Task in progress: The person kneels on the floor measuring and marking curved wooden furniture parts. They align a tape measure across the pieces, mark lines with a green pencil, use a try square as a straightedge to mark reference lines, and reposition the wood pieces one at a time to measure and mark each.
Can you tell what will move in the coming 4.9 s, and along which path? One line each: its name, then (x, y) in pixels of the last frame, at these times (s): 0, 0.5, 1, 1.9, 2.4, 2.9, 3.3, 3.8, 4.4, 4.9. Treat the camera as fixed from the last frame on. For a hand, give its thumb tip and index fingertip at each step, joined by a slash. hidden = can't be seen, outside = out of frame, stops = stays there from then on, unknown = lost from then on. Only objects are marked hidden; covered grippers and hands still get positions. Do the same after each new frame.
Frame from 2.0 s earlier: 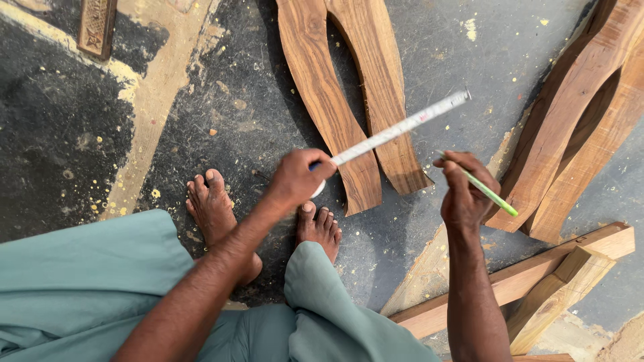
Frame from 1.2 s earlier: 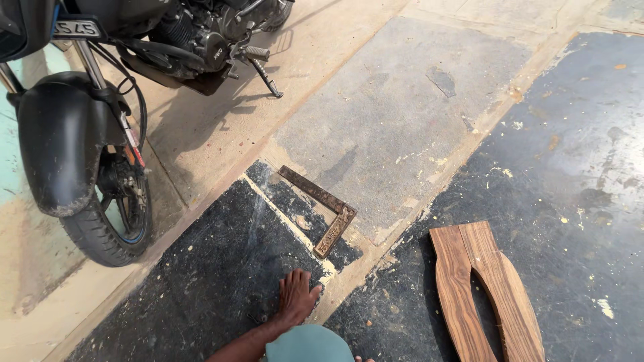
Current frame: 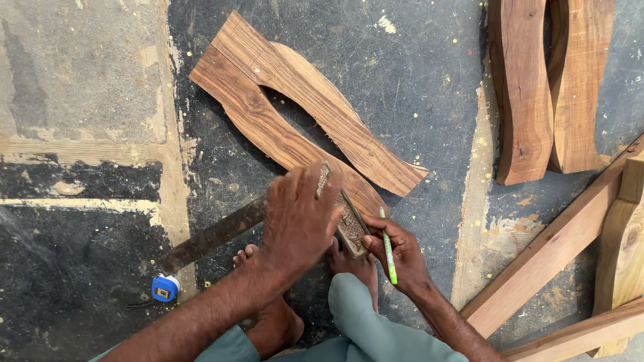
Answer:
green pencil: (387, 249) (381, 234) (379, 230) (379, 235) (379, 232) (402, 198) (399, 198) (369, 171) (388, 179) (379, 171)
metal try square: (342, 213) (350, 193) stops
left hand: (342, 206)/(333, 174) (340, 193)/(317, 159) stops
right hand: (367, 240)/(364, 219) (363, 233)/(376, 205) (359, 229)/(373, 206) (358, 232)/(372, 212) (356, 231)/(372, 207) (384, 198)/(386, 190) (379, 199)/(379, 187) (359, 181)/(361, 177) (371, 188)/(370, 180) (364, 180)/(362, 173)

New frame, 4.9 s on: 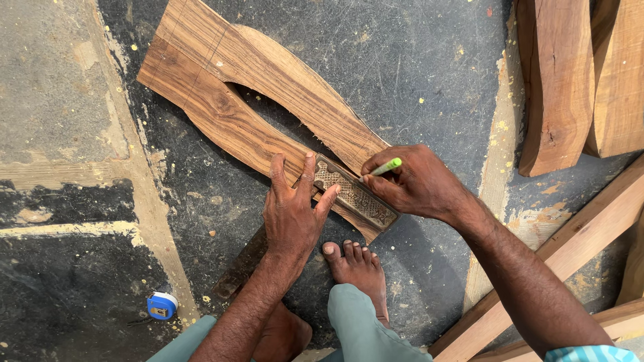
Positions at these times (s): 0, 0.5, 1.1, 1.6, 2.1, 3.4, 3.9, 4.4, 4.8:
green pencil: (382, 169) (397, 216) (383, 218) stops
right hand: (365, 181)/(363, 171) (380, 224)/(395, 195) (376, 223)/(394, 196) (374, 227)/(393, 199) (373, 228)/(392, 201) (370, 233)/(387, 201) stops

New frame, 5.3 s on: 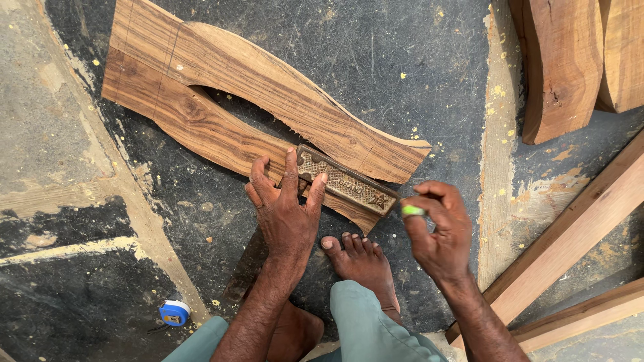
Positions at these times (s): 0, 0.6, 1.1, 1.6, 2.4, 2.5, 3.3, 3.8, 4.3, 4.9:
green pencil: (413, 211) (381, 172) (357, 139) (393, 172) (383, 161) (406, 172) (406, 198) (443, 187) (426, 206) (386, 264)
metal try square: (345, 182) (341, 179) (344, 180) (344, 180) (346, 179) (346, 178) (59, 181) (129, 227) (114, 244) (114, 244)
curved dark-grained wooden leg: (224, 138) (224, 138) (224, 138) (224, 138) (224, 138) (224, 138) (224, 138) (224, 138) (244, 161) (249, 158)
curved striped wooden leg with pale edge: (272, 88) (272, 88) (272, 88) (272, 88) (272, 88) (272, 88) (272, 88) (272, 88) (278, 99) (280, 99)
left hand: (324, 181)/(294, 154) (325, 180)/(296, 154) (324, 179)/(294, 152) (326, 177)/(296, 153) (326, 175)/(296, 149) (327, 175)/(297, 149) (27, 202)/(56, 216) (102, 232)/(114, 248) (175, 130)/(176, 29) (139, 115)/(206, 38)
right hand: (405, 208)/(405, 199) (367, 179)/(364, 161) (349, 155)/(354, 153) (378, 183)/(370, 169) (375, 174)/(365, 156) (392, 181)/(383, 170) (381, 219)/(404, 189) (408, 208)/(444, 178) (386, 234)/(442, 189) (395, 254)/(422, 236)

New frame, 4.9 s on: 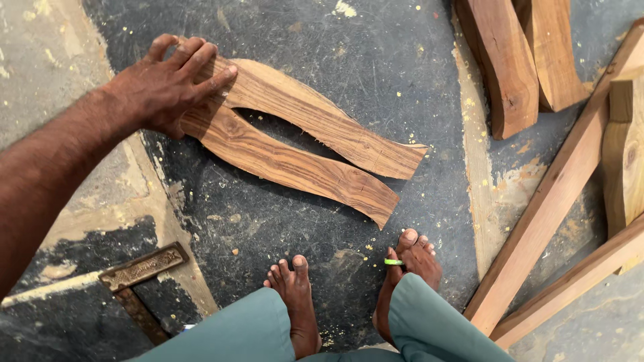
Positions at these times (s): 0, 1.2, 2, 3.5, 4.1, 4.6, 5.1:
green pencil: (393, 262) (402, 249) (399, 245) (497, 53) (490, 98) (390, 155) (564, 42)
curved dark-grained wooden leg: (282, 163) (278, 157) (290, 164) (279, 1) outside stops
curved striped wooden leg with pale edge: (307, 113) (306, 106) (313, 113) outside outside stops
curved reddish wooden leg: (501, 50) (501, 50) (501, 50) outside (503, 11) (315, 200) (320, 187)
curved orange-brown wooden leg: (552, 42) (552, 42) (552, 42) (552, 42) (552, 42) (552, 42) (536, 4)
left hand: (170, 141)/(233, 75) (181, 131)/(245, 52) (184, 136)/(243, 65) (162, 57)/outside (211, 101)/(192, 16) (232, 186)/(231, 140) (223, 173)/(208, 120)
right hand: (400, 252)/(421, 233) (416, 250)/(438, 224) (395, 245)/(426, 220) (457, 79)/(511, 36) (457, 120)/(500, 78) (380, 166)/(383, 128) (486, 69)/(549, 30)

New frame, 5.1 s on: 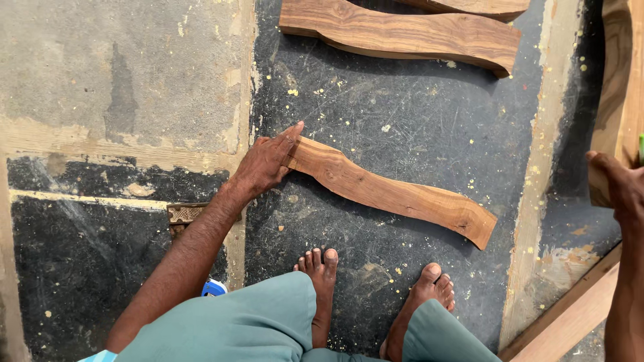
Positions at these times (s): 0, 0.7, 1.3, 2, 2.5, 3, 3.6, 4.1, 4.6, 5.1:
green pencil: (641, 147) (465, 170) (513, 212) (510, 215) (519, 212) (525, 210) (527, 214) (509, 222) (511, 218) (514, 217)
curved orange-brown wooden leg: (622, 96) (394, 135) (398, 141) stops
left hand: (294, 167)/(303, 119) (301, 151)/(278, 111) (297, 149)/(287, 128) (294, 147)/(286, 136) (296, 145)/(291, 135) (293, 150)/(279, 124) (295, 151)/(281, 126) stops
right hand: (558, 150)/(627, 134) (451, 193)/(463, 140) (492, 209)/(510, 199) (479, 213)/(496, 201) (489, 212)/(499, 200) (496, 208)/(501, 198) (499, 208)/(504, 196) (476, 228)/(507, 196) stops

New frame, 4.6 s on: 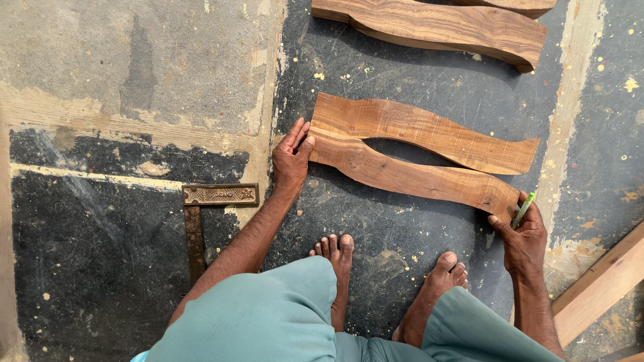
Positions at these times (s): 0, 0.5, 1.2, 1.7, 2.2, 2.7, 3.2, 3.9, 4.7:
blue and white tape measure: (229, 272) (229, 272) (229, 272) (233, 275) (269, 252) (353, 223) (412, 198) (438, 35) (430, 36)
green pencil: (522, 211) (525, 210) (528, 222) (459, 218) (376, 214) (361, 219) (419, 191) (453, 17) (433, 27)
curved reddish wooden leg: (413, 178) (413, 179) (414, 193) (405, 193) stops
left hand: (316, 135)/(302, 113) (317, 134)/(304, 112) (313, 159)/(308, 141) (234, 242)/(218, 236) (270, 257)/(275, 236) (345, 217)/(339, 216) (306, 161)/(307, 163) (295, 120)/(294, 126) (297, 145)/(293, 149)
right hand: (490, 219)/(520, 191) (490, 219)/(518, 191) (494, 230)/(519, 201) (534, 228)/(538, 202) (361, 226)/(358, 216) (344, 233)/(352, 221) (401, 197)/(412, 200) (430, 38)/(443, 49) (414, 44)/(438, 41)

